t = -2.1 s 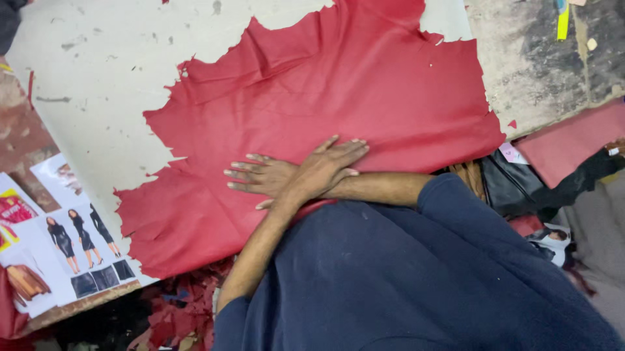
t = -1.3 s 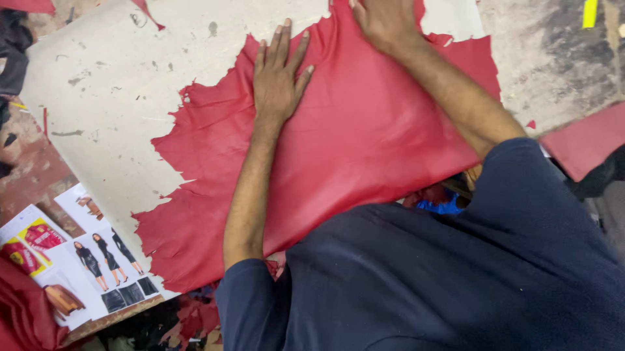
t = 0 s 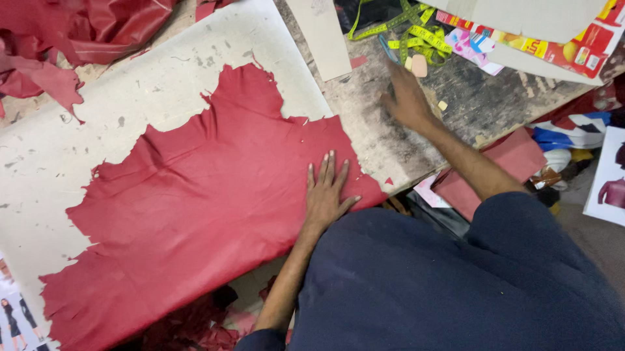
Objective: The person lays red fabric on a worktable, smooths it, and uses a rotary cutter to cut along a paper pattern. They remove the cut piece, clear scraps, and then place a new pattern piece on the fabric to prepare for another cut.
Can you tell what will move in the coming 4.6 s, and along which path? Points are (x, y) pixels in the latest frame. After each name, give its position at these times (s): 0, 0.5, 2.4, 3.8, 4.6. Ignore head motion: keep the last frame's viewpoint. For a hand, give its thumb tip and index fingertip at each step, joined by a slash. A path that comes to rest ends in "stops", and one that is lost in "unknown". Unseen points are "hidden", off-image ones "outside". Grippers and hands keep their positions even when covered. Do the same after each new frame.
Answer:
large cardboard pattern with printed Mousline side: (571, 54) (571, 54) (310, 162) (287, 186) (280, 184)
left hand: (358, 195)/(346, 162) (344, 187)/(343, 173) (248, 234)/(218, 210) (258, 248)/(230, 237) (257, 247)/(228, 235)

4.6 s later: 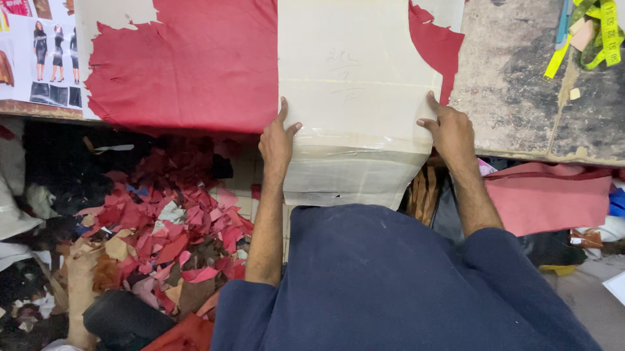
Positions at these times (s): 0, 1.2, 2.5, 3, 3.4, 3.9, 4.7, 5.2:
large cardboard pattern with printed Mousline side: (353, 83) (357, 79) (355, 79) (357, 78) (358, 77) (358, 79) (471, 72) (564, 68)
left hand: (300, 125)/(281, 98) (303, 122)/(283, 95) (301, 123)/(280, 97) (301, 123)/(280, 97) (300, 122)/(279, 98) (300, 123)/(279, 98) (257, 133)/(253, 126) (265, 145)/(279, 145)
right hand: (418, 123)/(430, 94) (423, 122)/(433, 93) (418, 123)/(431, 92) (420, 123)/(432, 92) (420, 123)/(434, 92) (421, 123)/(437, 92) (543, 79)/(553, 46) (446, 181)/(444, 169)

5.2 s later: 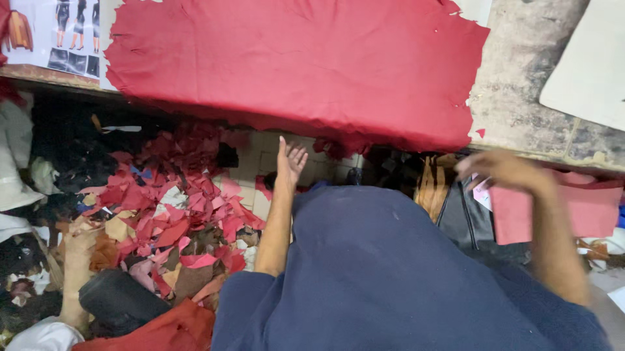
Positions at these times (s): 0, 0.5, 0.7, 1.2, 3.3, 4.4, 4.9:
red leather hide: (298, 63) (301, 83) (300, 94) (262, 133) outside outside outside
left hand: (278, 130)/(291, 133) (312, 130)/(318, 127) (323, 155)/(323, 149) (217, 151)/(215, 148) outside (164, 25)/(153, 24) (170, 43)/(157, 30)
right hand: (460, 176)/(457, 166) (366, 153)/(372, 143) (370, 172)/(377, 152) (398, 196)/(402, 184) outside (429, 112)/(443, 91) (363, 31)/(395, 1)

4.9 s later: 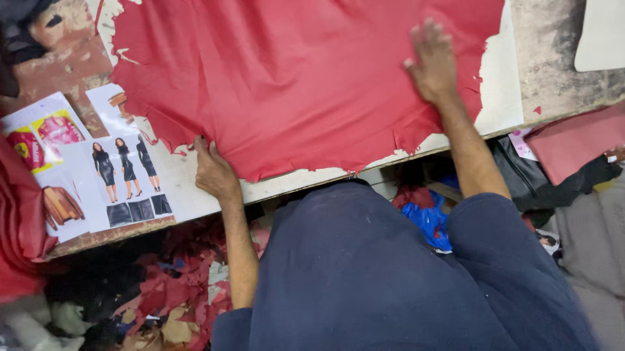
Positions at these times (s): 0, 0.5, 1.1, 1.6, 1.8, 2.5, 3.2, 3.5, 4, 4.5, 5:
red leather hide: (308, 63) (311, 77) (315, 68) (317, 61) (313, 62) (312, 99) stops
large cardboard pattern with printed Mousline side: (602, 34) (602, 34) (602, 34) (602, 34) (602, 34) (602, 34) outside outside outside (377, 42) (416, 37)
left hand: (213, 144)/(197, 138) (216, 150)/(182, 144) (273, 179)/(259, 175) (276, 165)/(267, 148) (275, 170)/(266, 156) (315, 154)/(301, 138) (482, 146)/(493, 113) (488, 141)/(492, 125) (554, 99)/(561, 58) (344, 144)/(321, 113) (350, 106)/(304, 109)
right hand: (399, 61)/(415, 24) (361, 61)/(394, 25) (223, 167)/(204, 139) (281, 138)/(266, 109) (280, 141)/(265, 108) (264, 187)/(240, 164) outside outside outside (458, 149)/(433, 142) (449, 60)/(457, 33)

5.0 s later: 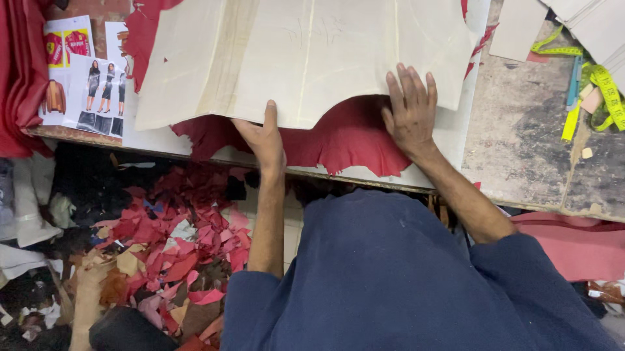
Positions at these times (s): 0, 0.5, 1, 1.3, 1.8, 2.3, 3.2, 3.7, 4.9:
large cardboard pattern with printed Mousline side: (308, 54) (296, 89) (346, 113) (339, 105) (363, 98) (361, 113) (347, 100) (349, 100) (358, 103)
left hand: (272, 103)/(234, 91) (267, 34)/(257, 2) (305, 150)/(297, 123) (305, 129)/(300, 110) (294, 117)/(284, 101) (298, 119)/(289, 105) (307, 134)/(301, 122) (307, 126)/(292, 114) (303, 132)/(292, 126)
right hand: (390, 103)/(389, 76) (396, 66)/(393, 53) (412, 145)/(421, 136) (400, 179)/(419, 159) (381, 171)/(394, 156) (393, 164)/(397, 152) (407, 133)/(410, 141) (400, 142)/(410, 129) (407, 144)/(410, 132)

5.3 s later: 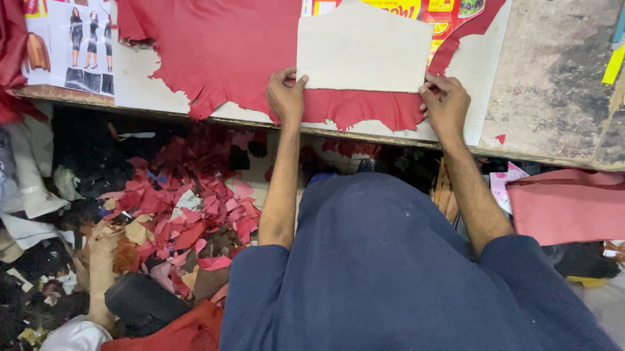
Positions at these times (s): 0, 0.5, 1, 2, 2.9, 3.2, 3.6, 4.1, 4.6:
large cardboard pattern with printed Mousline side: (369, 34) (367, 38) (371, 40) (375, 26) (374, 23) (360, 11) (355, 9) (364, 9) (366, 17)
left hand: (306, 77)/(295, 69) (309, 66)/(297, 56) (308, 81)/(297, 69) (302, 86)/(293, 70) (372, 101)/(357, 61) (355, 69)/(354, 52) (350, 51)/(340, 60) (356, 62)/(351, 55) (358, 75)/(356, 61)
right hand: (422, 89)/(426, 74) (431, 75)/(429, 65) (425, 90)/(427, 75) (416, 104)/(419, 89) (417, 98)/(428, 76) (373, 94)/(392, 58) (346, 86)/(369, 47) (431, 74)/(453, 45) (430, 70)/(447, 67)

